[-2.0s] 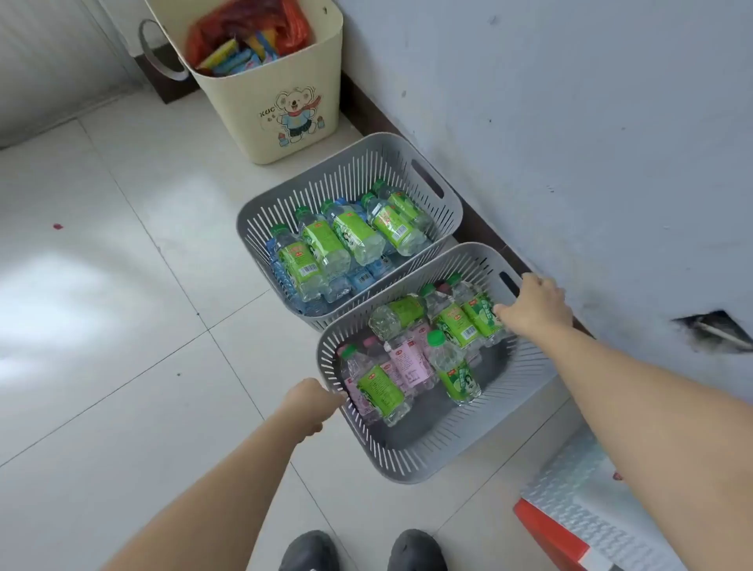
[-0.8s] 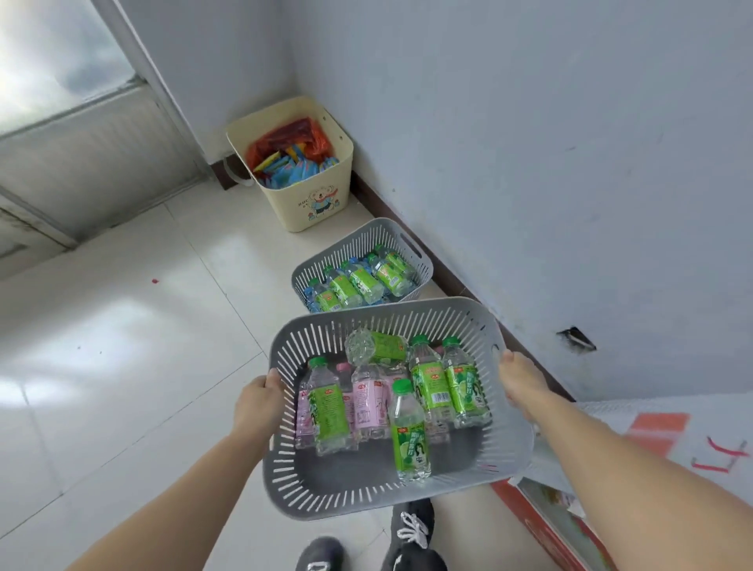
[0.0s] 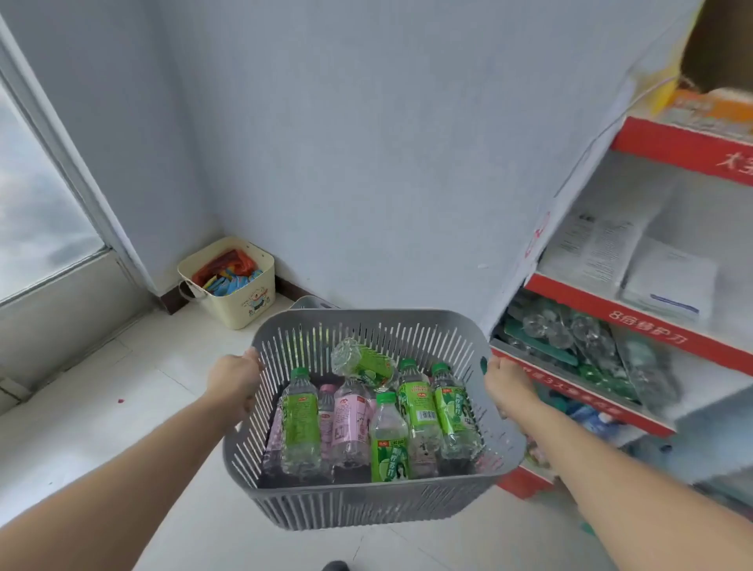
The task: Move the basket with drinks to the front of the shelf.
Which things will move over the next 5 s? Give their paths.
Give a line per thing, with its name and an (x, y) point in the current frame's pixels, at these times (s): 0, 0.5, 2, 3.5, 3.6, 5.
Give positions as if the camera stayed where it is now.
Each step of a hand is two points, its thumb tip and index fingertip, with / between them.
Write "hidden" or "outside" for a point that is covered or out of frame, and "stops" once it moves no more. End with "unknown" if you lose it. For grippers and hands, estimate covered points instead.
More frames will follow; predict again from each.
gray basket with green and pink drinks: (372, 418) outside hidden hidden hidden hidden
left hand: (250, 345)/(261, 370) (407, 413)/(414, 440) unknown
right hand: (497, 359)/(490, 374) outside unknown

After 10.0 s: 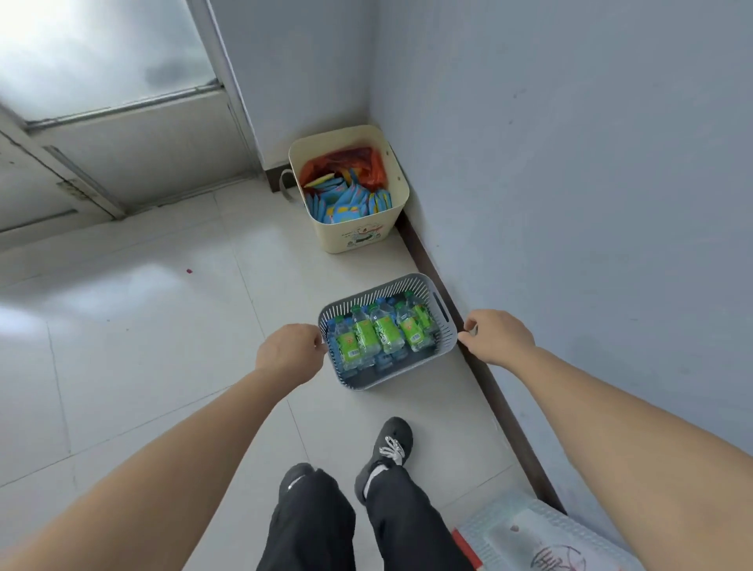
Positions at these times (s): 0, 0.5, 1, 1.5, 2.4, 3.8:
gray basket with green and blue drinks: (387, 331) (385, 335) (385, 345) (378, 358) (419, 478) hidden
left hand: (319, 338)/(316, 347) (338, 346)/(325, 345) (318, 336)/(326, 347) (297, 308)/(302, 327) (303, 340)/(296, 381) unknown
right hand: (463, 329)/(468, 329) (430, 312)/(440, 306) (444, 303)/(448, 313) (473, 328)/(470, 344) outside unknown

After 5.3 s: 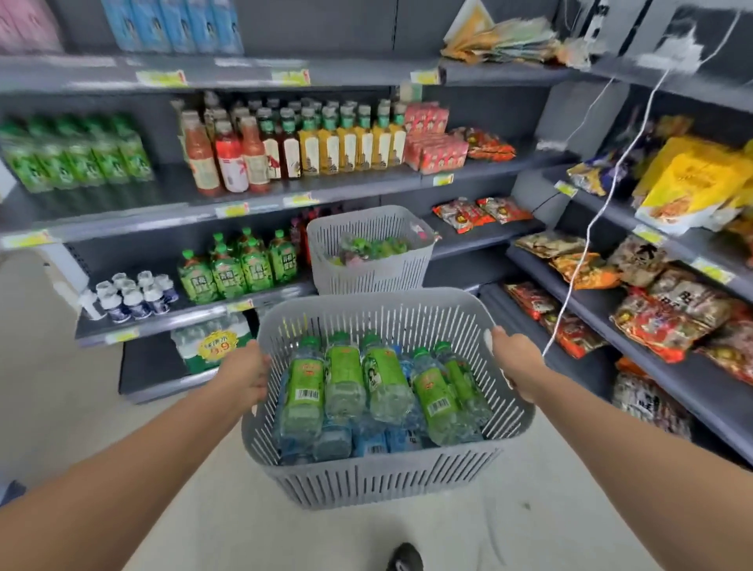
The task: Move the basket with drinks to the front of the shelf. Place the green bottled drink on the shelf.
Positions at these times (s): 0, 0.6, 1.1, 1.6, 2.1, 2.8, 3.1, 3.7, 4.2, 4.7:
gray basket with green and blue drinks: (386, 394) (432, 291) (423, 291) (415, 295) (420, 292) (408, 287) stops
green-label drink bottle: (304, 391) (304, 391) (304, 391) (304, 391) (304, 391) (304, 391) (376, 399) (379, 376) (318, 307) (211, 296)
green-label drink bottle: (385, 379) (385, 379) (385, 379) (385, 379) (385, 379) (385, 379) (416, 348) (413, 333) (363, 273) (256, 243)
left hand: (255, 346)/(269, 356) (339, 284)/(354, 291) (335, 296)/(351, 307) (330, 300)/(347, 310) (345, 297)/(345, 309) (347, 271)/(343, 279) (373, 308)/(355, 305) (394, 290)/(359, 292) (335, 211)/(321, 232) (178, 230)/(172, 233)
right hand: (498, 324)/(504, 345) (489, 256)/(489, 277) (469, 255)/(469, 277) (464, 261)/(462, 279) (456, 267)/(461, 271) (390, 274)/(401, 279) (398, 303)/(408, 290) (402, 283)/(409, 283) (356, 241)/(365, 241) (236, 232)/(246, 220)

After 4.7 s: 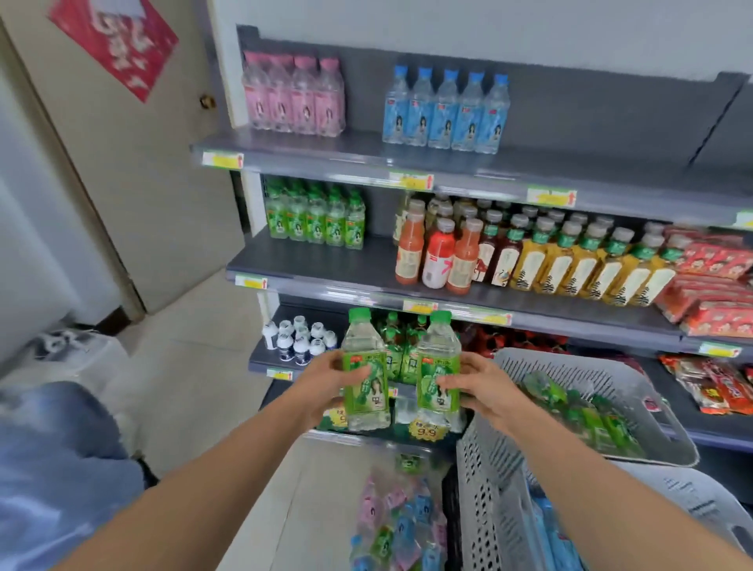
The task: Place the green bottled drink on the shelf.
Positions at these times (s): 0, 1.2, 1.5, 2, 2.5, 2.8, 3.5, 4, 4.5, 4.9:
green-label drink bottle: (365, 372) (248, 245) (236, 237) (238, 242) (256, 237) (279, 236) (292, 227) (291, 226) (295, 228) (297, 233)
green-label drink bottle: (439, 370) (288, 231) (264, 219) (260, 217) (248, 193) (248, 193) (262, 211) (264, 215) (270, 218) (270, 220)
left hand: (375, 372)/(366, 362) (250, 243)/(246, 233) (235, 235)/(234, 228) (235, 242)/(235, 231) (254, 239)/(253, 225) (279, 240)/(277, 223) (277, 239)/(267, 228) (271, 229)/(268, 225) (270, 223)/(271, 224) (267, 229)/(266, 227)
right hand: (432, 385)/(445, 362) (292, 249)/(301, 235) (268, 233)/(281, 222) (265, 233)/(275, 222) (260, 203)/(261, 208) (274, 225)/(279, 210) (286, 217)/(295, 211) (291, 224)/(293, 215) (291, 226)/(296, 220) (294, 228)/(305, 228)

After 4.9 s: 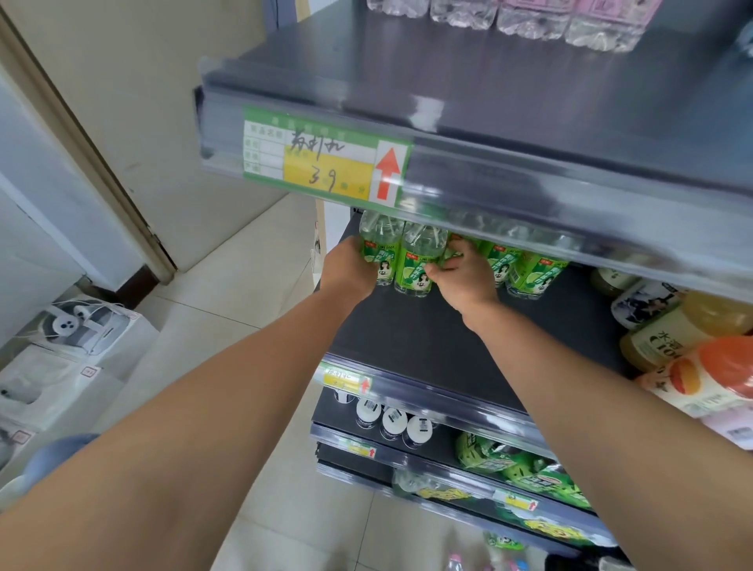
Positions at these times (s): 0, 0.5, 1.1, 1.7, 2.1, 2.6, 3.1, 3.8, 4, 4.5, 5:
green-label drink bottle: hidden hidden hidden outside outside outside outside outside outside outside (504, 428)
green-label drink bottle: hidden hidden outside outside outside outside outside outside outside outside (579, 393)
left hand: (370, 260)/(365, 250) (443, 329)/(431, 345) outside outside outside outside outside outside outside outside (557, 436)/(494, 375)
right hand: (426, 264)/(442, 257) (534, 359)/(538, 354) outside outside outside outside outside outside outside outside (575, 449)/(589, 390)

